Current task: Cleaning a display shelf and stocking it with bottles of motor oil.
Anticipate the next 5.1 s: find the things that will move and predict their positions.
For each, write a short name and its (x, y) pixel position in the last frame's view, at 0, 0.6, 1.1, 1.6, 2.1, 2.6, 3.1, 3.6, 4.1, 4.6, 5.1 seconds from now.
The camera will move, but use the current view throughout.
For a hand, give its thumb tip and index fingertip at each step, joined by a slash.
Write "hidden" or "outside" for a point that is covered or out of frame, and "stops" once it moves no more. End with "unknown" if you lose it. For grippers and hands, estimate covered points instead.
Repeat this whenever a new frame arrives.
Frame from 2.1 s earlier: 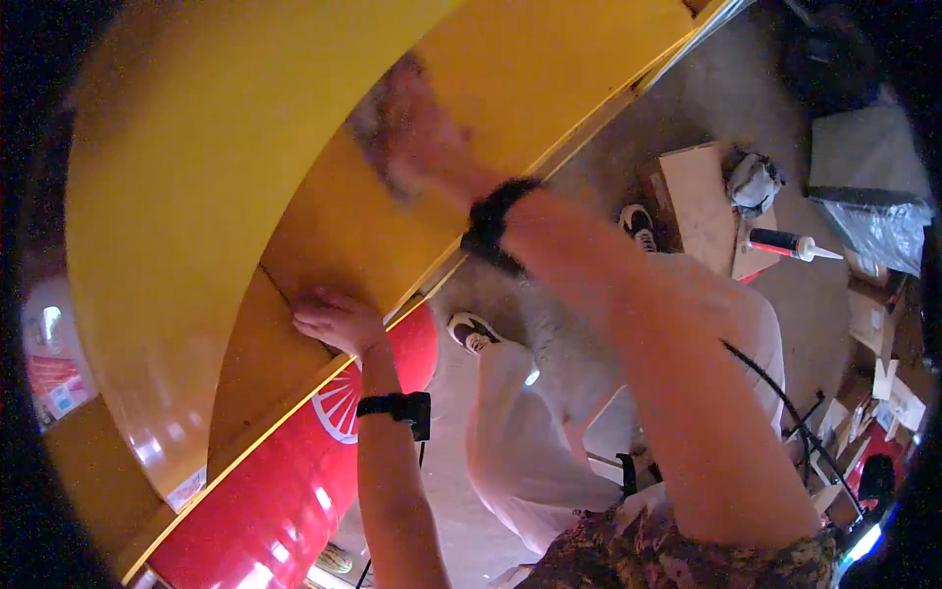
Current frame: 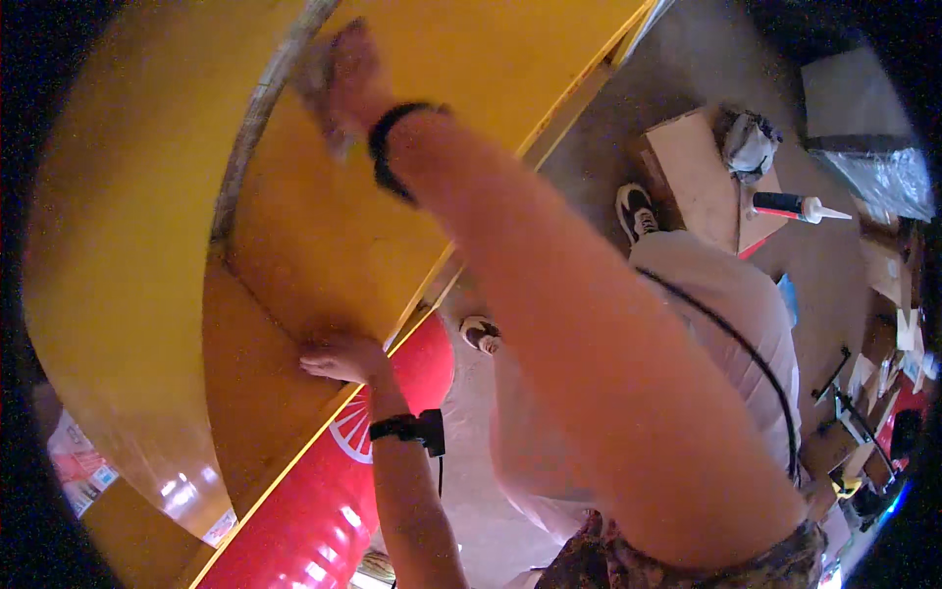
brown cleaning rag: (327, 88) (275, 287) (296, 285) (309, 270) (265, 236) (258, 272) (274, 338) (300, 336) (288, 351) (339, 353) (432, 170)
left hand: (334, 327)/(306, 338) (314, 337)/(282, 361) (317, 304)/(311, 309) (302, 440)/(274, 479) (293, 408)/(268, 438) (299, 413)/(274, 451) (294, 412)/(272, 440) (295, 411)/(273, 437) (303, 406)/(276, 429) (295, 419)/(282, 439) (282, 438)/(291, 438)
right hand: (307, 88)/(329, 36) (234, 253)/(228, 222) (271, 270)/(248, 251) (310, 279)/(274, 246) (230, 252)/(208, 238) (224, 295)/(206, 275) (283, 363)/(248, 342) (300, 339)/(265, 334) (261, 353)/(255, 332) (363, 345)/(339, 337) (468, 173)/(418, 163)

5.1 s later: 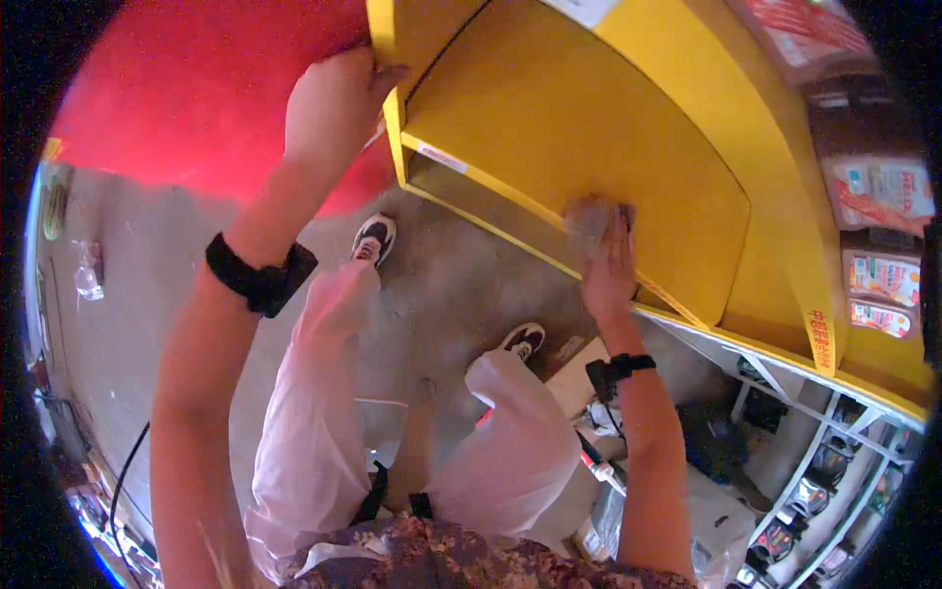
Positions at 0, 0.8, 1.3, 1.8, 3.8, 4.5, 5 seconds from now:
brown cleaning rag: (595, 228) (499, 170) (692, 303) (681, 317) (705, 328) (825, 363) hidden
left hand: (393, 70)/(373, 78) (384, 75)/(358, 67) (305, 73)/(315, 54) (298, 68)/(306, 51) (313, 49)/(301, 49) (316, 69)/(316, 57) (346, 66)/(339, 58)
right hand: (591, 253)/(602, 220) (517, 190)/(523, 161) (683, 322)/(702, 303) (674, 328)/(683, 325) (713, 343)/(710, 351) (834, 367)/(829, 372) unknown

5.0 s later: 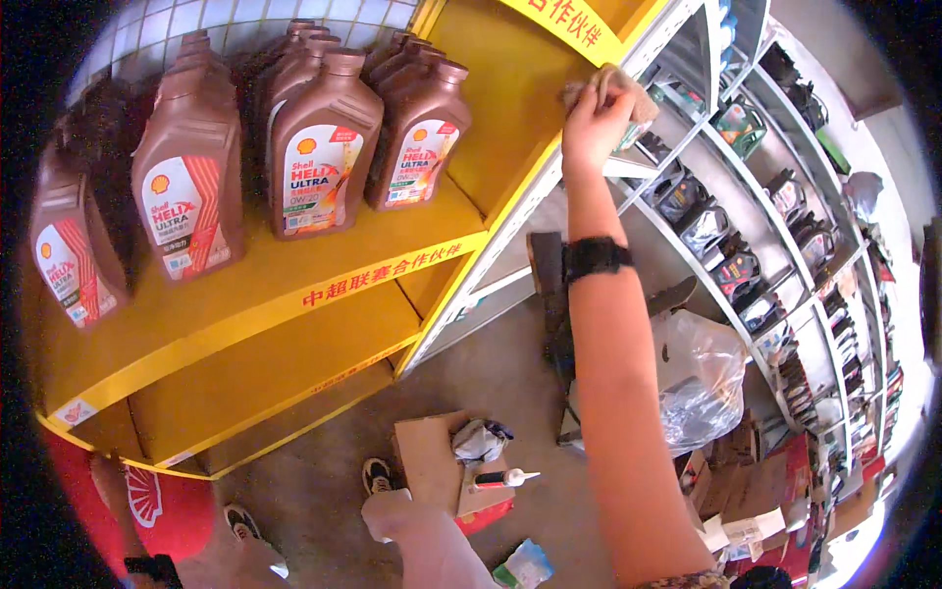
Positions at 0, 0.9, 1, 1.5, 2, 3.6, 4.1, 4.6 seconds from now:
brown cleaning rag: (618, 103) (113, 461) hidden hidden hidden (245, 404) (385, 335) (364, 422)
left hand: (110, 452)/(104, 450) (188, 585)/(182, 574) outside unknown
right hand: (587, 86)/(600, 92) (111, 407)/(112, 395) unknown

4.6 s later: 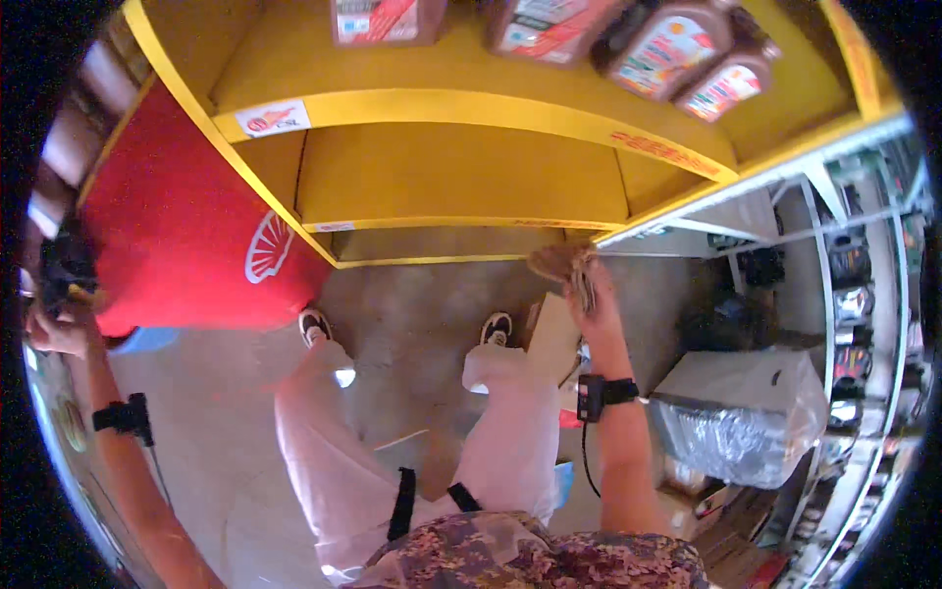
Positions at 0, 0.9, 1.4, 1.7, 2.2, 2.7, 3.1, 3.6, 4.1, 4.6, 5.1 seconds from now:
brown cleaning rag: (564, 268) (345, 509) hidden hidden hidden hidden hidden hidden hidden hidden hidden
brown oil bottle with white and orange label: hidden hidden hidden hidden hidden hidden (309, 548) (420, 471) (494, 449) (480, 384) (403, 318)
right hand: (588, 264)/(580, 257) (367, 504)/(358, 477) (524, 482)/(517, 485) (582, 439)/(568, 438) (547, 459)/(536, 452) (365, 502)/(379, 484) (369, 532)/(413, 488) (490, 502)/(424, 438) (547, 518)/(517, 429) (474, 460)/(475, 393) (428, 348)/(433, 322)

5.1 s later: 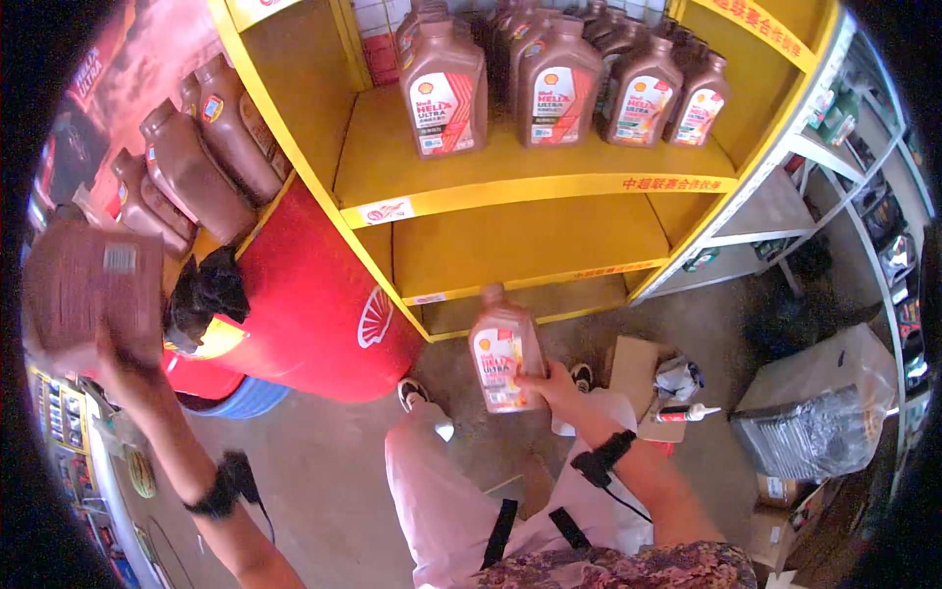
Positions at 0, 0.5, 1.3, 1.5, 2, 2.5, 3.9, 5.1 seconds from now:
brown oil bottle with white and orange label: (506, 353) (480, 235) (524, 204) (524, 204) (487, 233) (466, 261) (474, 228) (474, 228)
brown oil bottle with white and orange label: (96, 294) (420, 355) (490, 230) (489, 229) (460, 221) hidden hidden hidden
brown oil bottle with white and orange label: (199, 174) (199, 174) (199, 174) (199, 174) (199, 174) (199, 174) (199, 174) (216, 158)
left hand: (123, 322)/(131, 304) (436, 392)/(421, 382) (510, 267)/(466, 252) (478, 264)/(444, 242) (482, 258)/(463, 238) (433, 269)/(427, 261) (265, 306)/(248, 294) (272, 196)/(227, 204)
right hand: (528, 379)/(530, 361) (486, 249)/(491, 233) (532, 270)/(537, 228) (513, 286)/(528, 232) (496, 263)/(492, 246) (457, 280)/(468, 256) (670, 353)/(665, 349) (266, 171)/(297, 126)

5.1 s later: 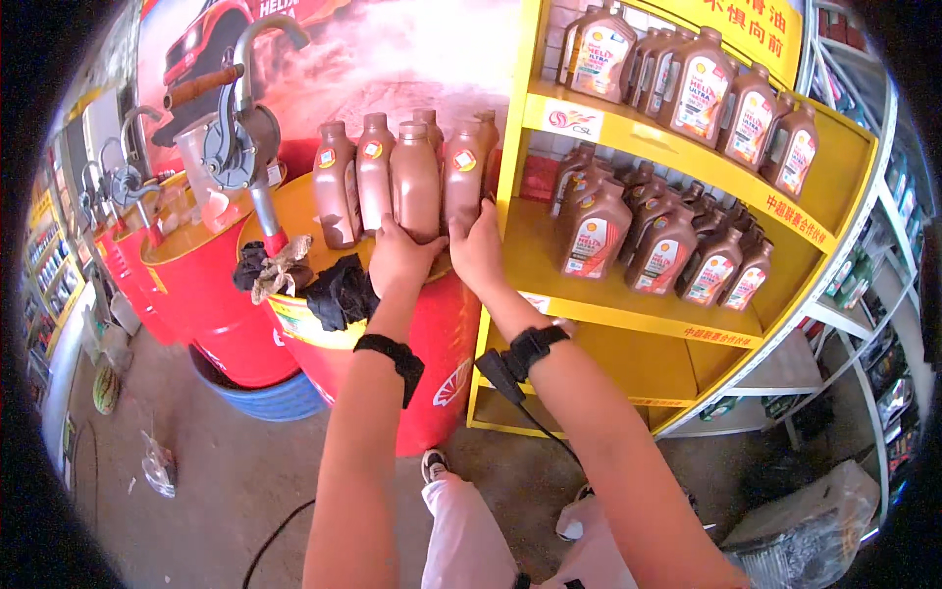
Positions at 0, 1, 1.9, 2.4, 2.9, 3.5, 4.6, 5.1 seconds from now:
brown oil bottle with white and orange label: (417, 184) (319, 206) (561, 447) (555, 418) (569, 348) (543, 347) (555, 326) (555, 326)
brown oil bottle with red-striped label: (464, 177) (496, 248) (702, 482) (629, 402) (623, 352) (609, 354) (597, 351) (599, 352)
left hand: (444, 242)/(394, 224) (347, 241)/(345, 210) (530, 498)/(524, 465) (539, 457)/(533, 442) (544, 383)/(541, 361) (519, 374)/(514, 358) (508, 362)/(495, 344) (481, 382)/(482, 364)
right hand: (452, 220)/(487, 200) (469, 300)/(500, 270) (693, 461)/(678, 468) (631, 407)/(645, 398) (608, 359)/(627, 365) (589, 387)/(618, 354) (572, 379)/(615, 362) (584, 408)/(607, 385)

